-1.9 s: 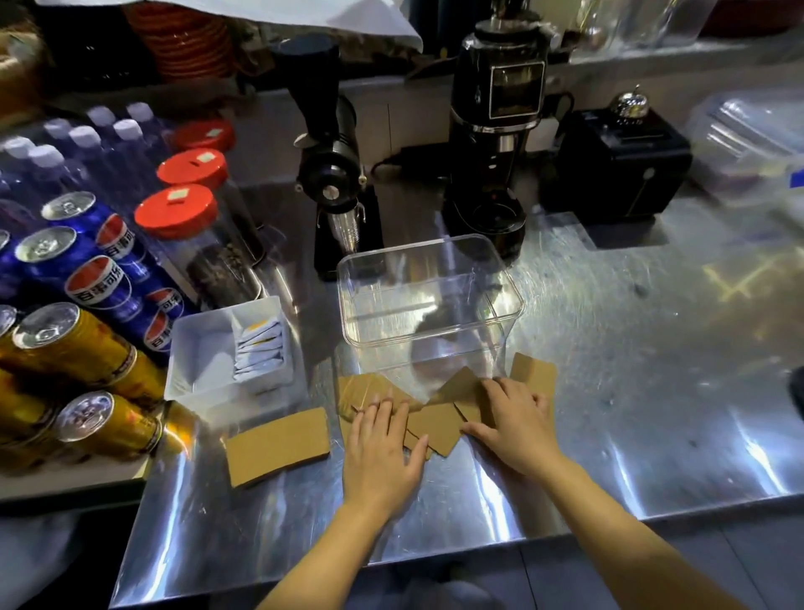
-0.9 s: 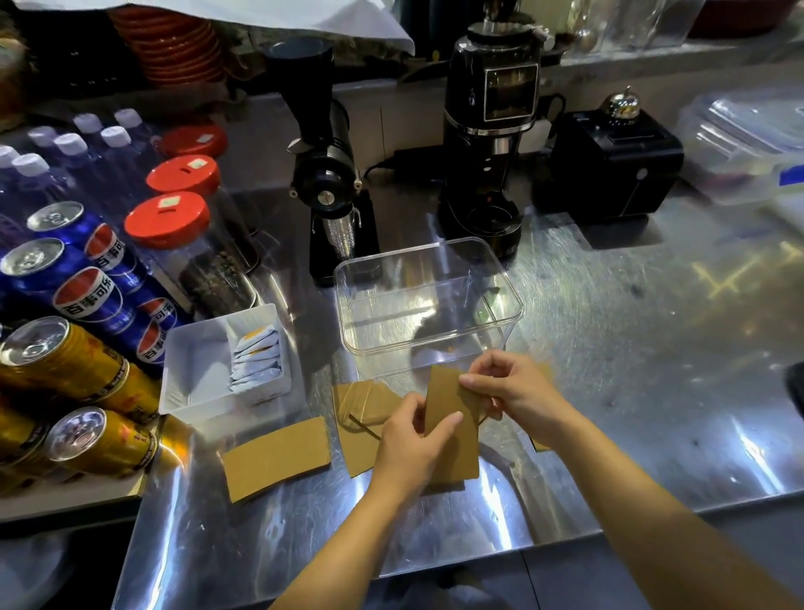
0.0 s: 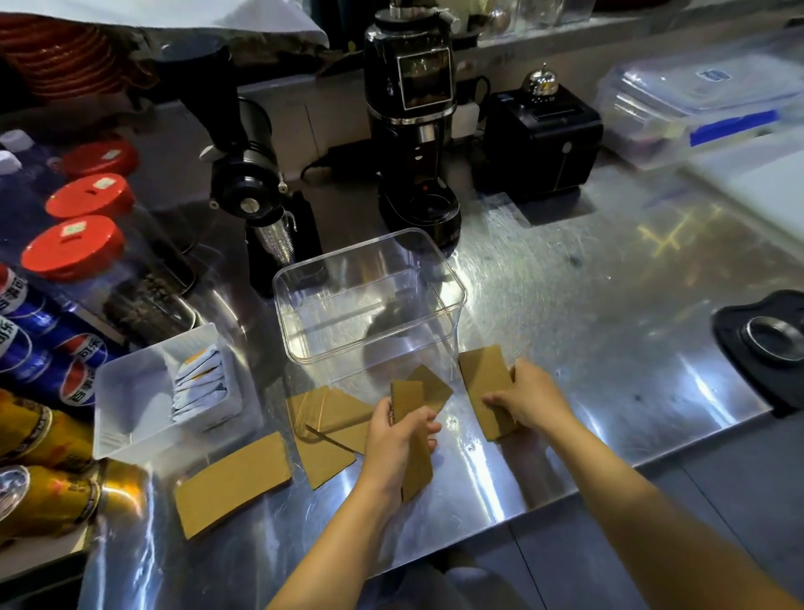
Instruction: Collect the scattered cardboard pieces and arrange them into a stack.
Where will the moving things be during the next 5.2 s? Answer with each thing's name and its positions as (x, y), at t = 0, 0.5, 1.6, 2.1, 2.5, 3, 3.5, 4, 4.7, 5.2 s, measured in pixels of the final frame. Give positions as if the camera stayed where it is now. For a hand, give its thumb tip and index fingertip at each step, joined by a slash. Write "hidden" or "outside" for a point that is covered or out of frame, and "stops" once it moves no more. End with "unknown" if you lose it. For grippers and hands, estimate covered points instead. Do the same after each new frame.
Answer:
stack of brown cardboard sleeves: (412, 440) (405, 437) (334, 451) (326, 448) (342, 454) (288, 475) (264, 473) (278, 463) (241, 489) (197, 527)
brown cardboard sleeve: (489, 391) (432, 413) hidden hidden hidden hidden hidden hidden hidden hidden
brown cardboard sleeve: (430, 390) hidden (402, 410) (392, 401) (345, 446) hidden hidden hidden hidden hidden
brown cardboard sleeve: (345, 419) (345, 419) (345, 419) (345, 419) (345, 419) (345, 419) (346, 426) (315, 419) hidden hidden
brown cardboard sleeve: (319, 448) (319, 448) (319, 448) (319, 448) (319, 448) (319, 448) (319, 448) (298, 444) (276, 440) (289, 476)
left hand: (431, 409)/(423, 403) (428, 398)/(441, 395) (335, 412)/(347, 399) (322, 393)/(352, 399) (322, 397)/(381, 405) (283, 424)/(321, 420) (256, 426)/(285, 417) (276, 411)/(317, 404) (225, 443)/(269, 427) (185, 475)/(233, 455)
right hand: (481, 394)/(505, 385) (441, 395)/(442, 401) (402, 407)/(430, 379) (396, 366)/(408, 348) (348, 402)/(351, 383) (348, 438)/(367, 386) (361, 425)/(373, 408) (340, 413)/(351, 401) (310, 449)/(304, 396) (318, 461)/(295, 407)

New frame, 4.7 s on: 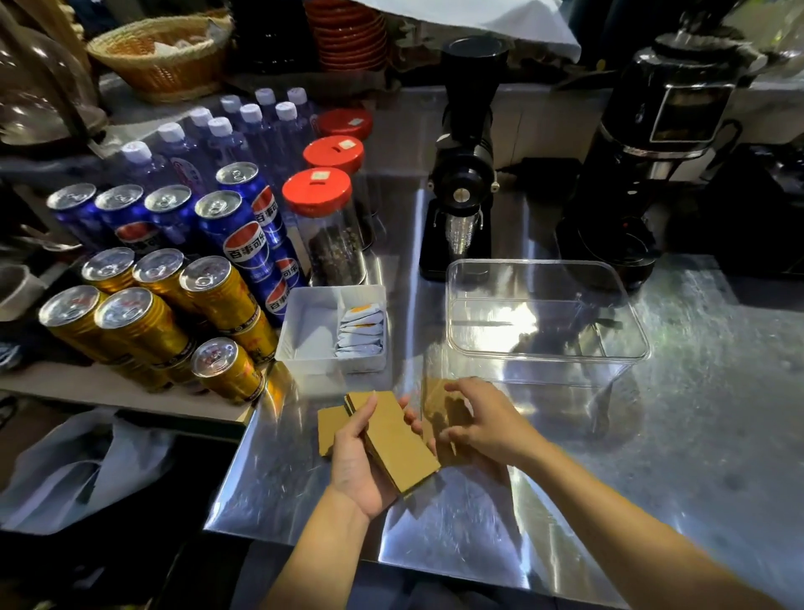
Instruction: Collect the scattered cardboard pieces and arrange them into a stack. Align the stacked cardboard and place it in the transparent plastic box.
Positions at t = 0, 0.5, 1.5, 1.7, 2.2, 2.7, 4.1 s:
stack of brown cardboard sleeves: (394, 440) (358, 453) (482, 475) (495, 462) (523, 431) (522, 438) (504, 425)
brown cardboard sleeve: (446, 415) (444, 450) hidden hidden hidden hidden hidden
left hand: (386, 394)/(417, 397) (352, 405)/(382, 407) (512, 432)/(542, 465) (518, 437)/(532, 452) (505, 429)/(497, 413) (490, 405)/(493, 390) (464, 431)/(462, 404)
right hand: (438, 432)/(443, 382) (435, 444)/(428, 387) (495, 442)/(482, 392) (515, 447)/(510, 417) (539, 443)/(552, 425) (556, 415)/(560, 393) (548, 434)/(553, 419)

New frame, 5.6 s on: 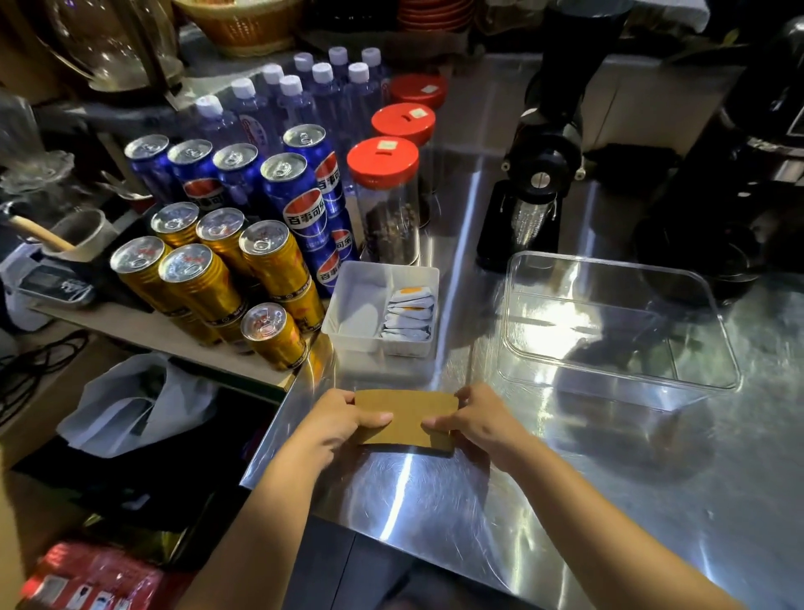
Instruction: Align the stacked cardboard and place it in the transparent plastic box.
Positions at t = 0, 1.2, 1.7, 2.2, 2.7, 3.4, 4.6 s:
stack of brown cardboard sleeves: (404, 419) (412, 404) (419, 405) (414, 410) (419, 409) (430, 402) (589, 306)
left hand: (396, 420)/(383, 409) (392, 384)/(390, 372) (379, 375)/(396, 385) (415, 423)/(396, 382) (398, 427)/(390, 394) (392, 423)/(399, 387) (551, 301)/(552, 297)
right hand: (420, 424)/(441, 413) (444, 371)/(433, 371) (452, 370)/(442, 386) (458, 379)/(448, 396) (448, 391)/(449, 387) (470, 418)/(474, 391) (625, 312)/(647, 310)

